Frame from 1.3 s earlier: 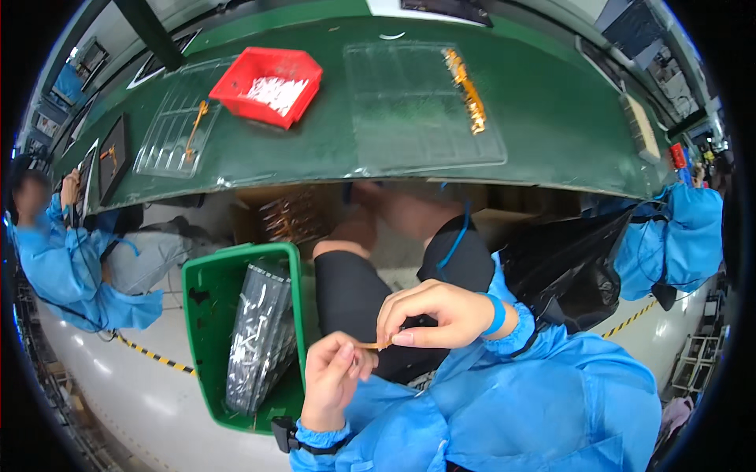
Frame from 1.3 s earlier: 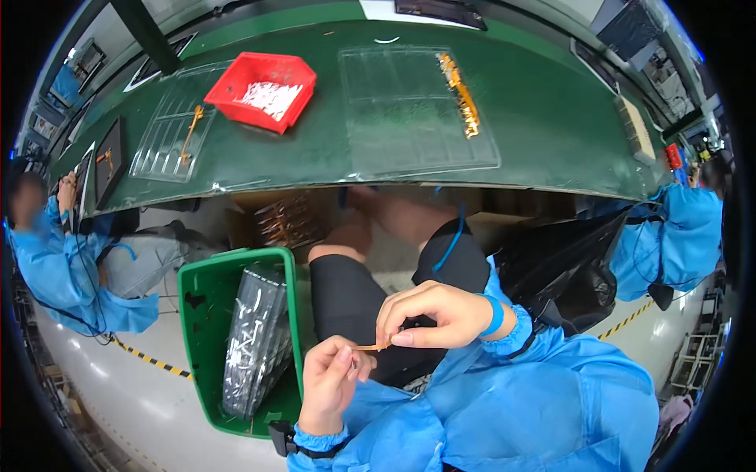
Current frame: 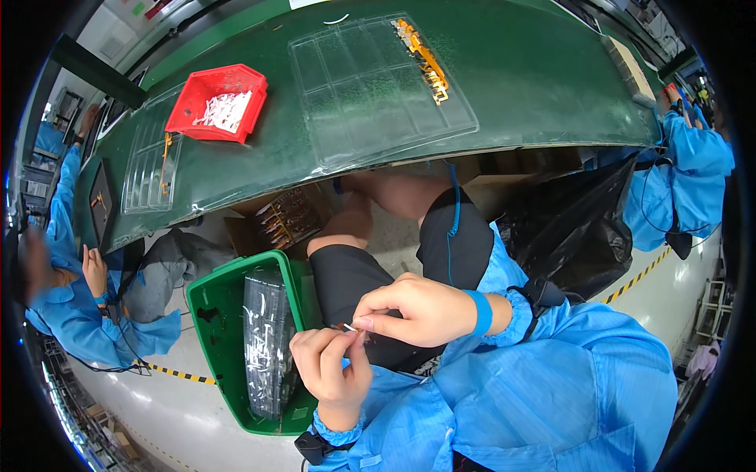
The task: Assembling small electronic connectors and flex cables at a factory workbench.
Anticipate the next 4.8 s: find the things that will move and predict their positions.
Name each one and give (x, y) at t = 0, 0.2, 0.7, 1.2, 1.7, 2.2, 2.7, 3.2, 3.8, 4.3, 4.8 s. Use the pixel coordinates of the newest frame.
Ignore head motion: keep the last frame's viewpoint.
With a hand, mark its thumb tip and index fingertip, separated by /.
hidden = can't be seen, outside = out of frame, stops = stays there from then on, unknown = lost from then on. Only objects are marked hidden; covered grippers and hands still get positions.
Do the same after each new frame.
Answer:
orange flex cable: (347, 328) (351, 334) (338, 319) (335, 332) (351, 318) (350, 319) (351, 327) (352, 325) (338, 324) (342, 323) (342, 289)
left hand: (352, 330)/(347, 334) (353, 333)/(348, 339) (255, 397)/(256, 398) (327, 341)/(325, 331) (339, 326)/(339, 318) (340, 327)/(342, 326) (340, 335)/(350, 341) (344, 332)/(351, 336) (332, 327)/(329, 320) (342, 330)/(340, 322) (254, 384)/(250, 386)
right hand: (364, 328)/(359, 328) (367, 334)/(363, 333) (357, 314)/(351, 317) (350, 328)/(343, 329) (362, 328)/(360, 323) (360, 328)/(356, 324) (362, 334)/(358, 332) (363, 334)/(359, 330) (361, 330)/(352, 320) (376, 335)/(373, 325) (357, 304)/(343, 298)

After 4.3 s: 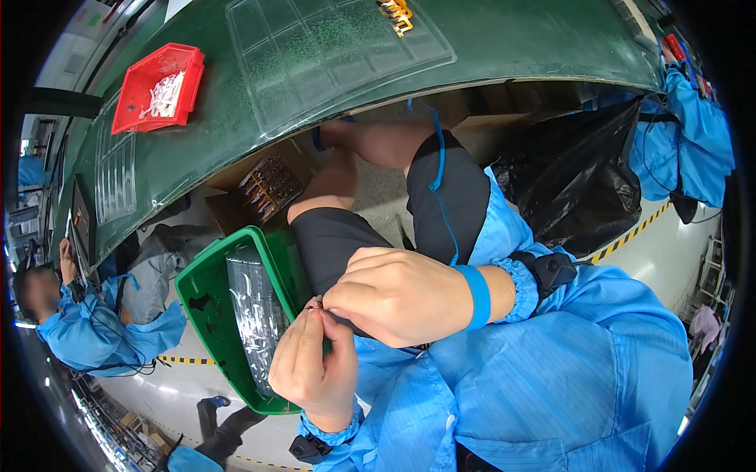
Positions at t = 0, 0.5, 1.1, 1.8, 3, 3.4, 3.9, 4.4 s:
orange flex cable: (318, 306) (313, 268) (299, 298) (82, 191) hidden (117, 175) stops
orange flex cable: hidden hidden hidden hidden hidden hidden outside (270, 91)
left hand: (317, 315)/(312, 308) (253, 368)/(250, 370) (252, 328)/(272, 295) (75, 188)/(81, 182) (201, 70)/(199, 57) (402, 40)/(392, 28) (376, 4)/(361, 8) (184, 165)/(213, 158)
right hand: (353, 320)/(348, 309) (325, 287)/(310, 281) (295, 314)/(293, 305) (285, 278)/(279, 279) (438, 27)/(436, 4) (428, 41)/(422, 21) (420, 43)/(419, 20) (445, 99)/(410, 102)

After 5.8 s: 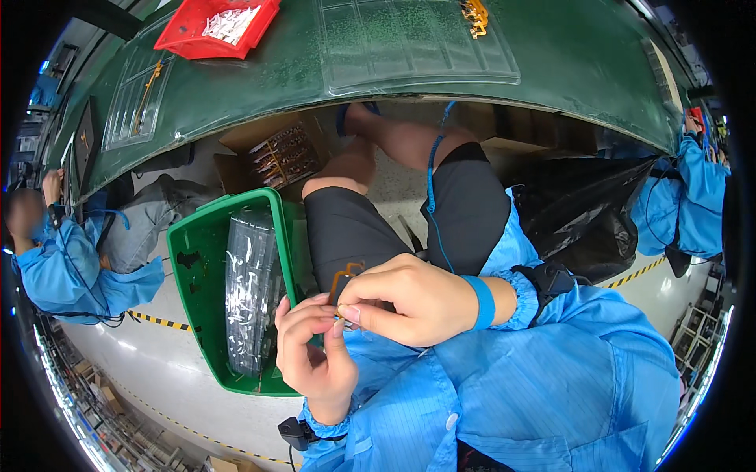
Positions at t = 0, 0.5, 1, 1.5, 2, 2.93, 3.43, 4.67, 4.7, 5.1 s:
orange flex cable: (337, 287) (321, 299) (312, 308) (309, 308) (297, 302) (299, 326) (321, 327) (323, 290) stops
left hand: (336, 315)/(330, 322) (323, 320)/(324, 326) (266, 348)/(248, 340) (319, 329)/(314, 334) (325, 333)/(317, 337) (239, 355)/(231, 347) (322, 336)/(314, 329) (334, 328)/(329, 320) stops
right hand: (355, 319)/(349, 318) (344, 312)/(347, 315) (318, 298)/(315, 309) (320, 317)/(316, 320) (328, 322)/(325, 320) (322, 313)/(316, 315) (334, 328)/(324, 320) (343, 319)/(343, 317) stops

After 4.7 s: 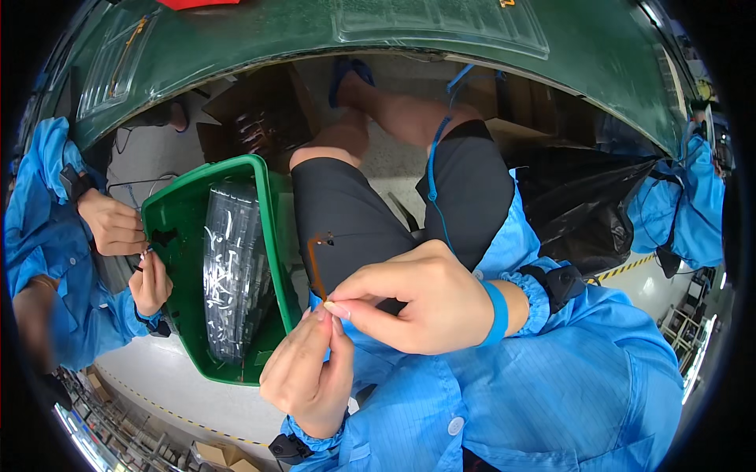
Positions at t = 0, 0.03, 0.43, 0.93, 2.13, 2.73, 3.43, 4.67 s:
orange flex cable: (318, 274) (318, 274) (319, 279) (319, 277) (342, 295) (348, 304) (346, 261) (327, 328)
left hand: (329, 318)/(323, 309) (329, 319)/(324, 309) (330, 319)/(325, 311) (336, 321)/(329, 312) (243, 351)/(249, 342) (330, 309)/(333, 318) (349, 298)/(344, 279) (260, 318)/(264, 283)
right hand: (345, 311)/(343, 307) (345, 312)/(343, 308) (350, 313)/(347, 309) (355, 318)/(352, 311) (361, 273)/(343, 276) (379, 270)/(366, 245) (369, 317)/(360, 301) (366, 329)/(360, 334)

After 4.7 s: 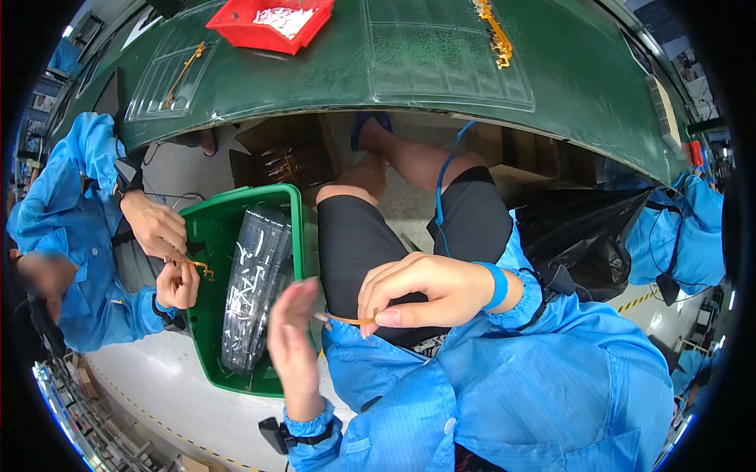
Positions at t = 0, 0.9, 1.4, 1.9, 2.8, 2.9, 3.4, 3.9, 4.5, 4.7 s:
orange flex cable: (351, 321) (360, 301) (356, 309) (340, 279) (352, 309) (353, 308) (359, 307) (362, 315) (356, 296) (357, 301)
left hand: (288, 318)/(293, 292) (365, 308)/(357, 296) (336, 307)/(337, 300) (271, 347)/(265, 343) (342, 317)/(341, 309) (345, 318)/(345, 311) (348, 317)/(351, 308) (352, 319)/(359, 313) (341, 308)/(342, 291) (349, 308)/(347, 292)
right hand: (382, 322)/(376, 330) (376, 307)/(376, 304) (376, 317)/(371, 313) (353, 283)/(346, 288) (359, 322)/(364, 317) (360, 322)/(365, 317) (368, 319)/(370, 316) (376, 326)/(385, 321) (375, 309)/(369, 302) (384, 320)/(374, 304)

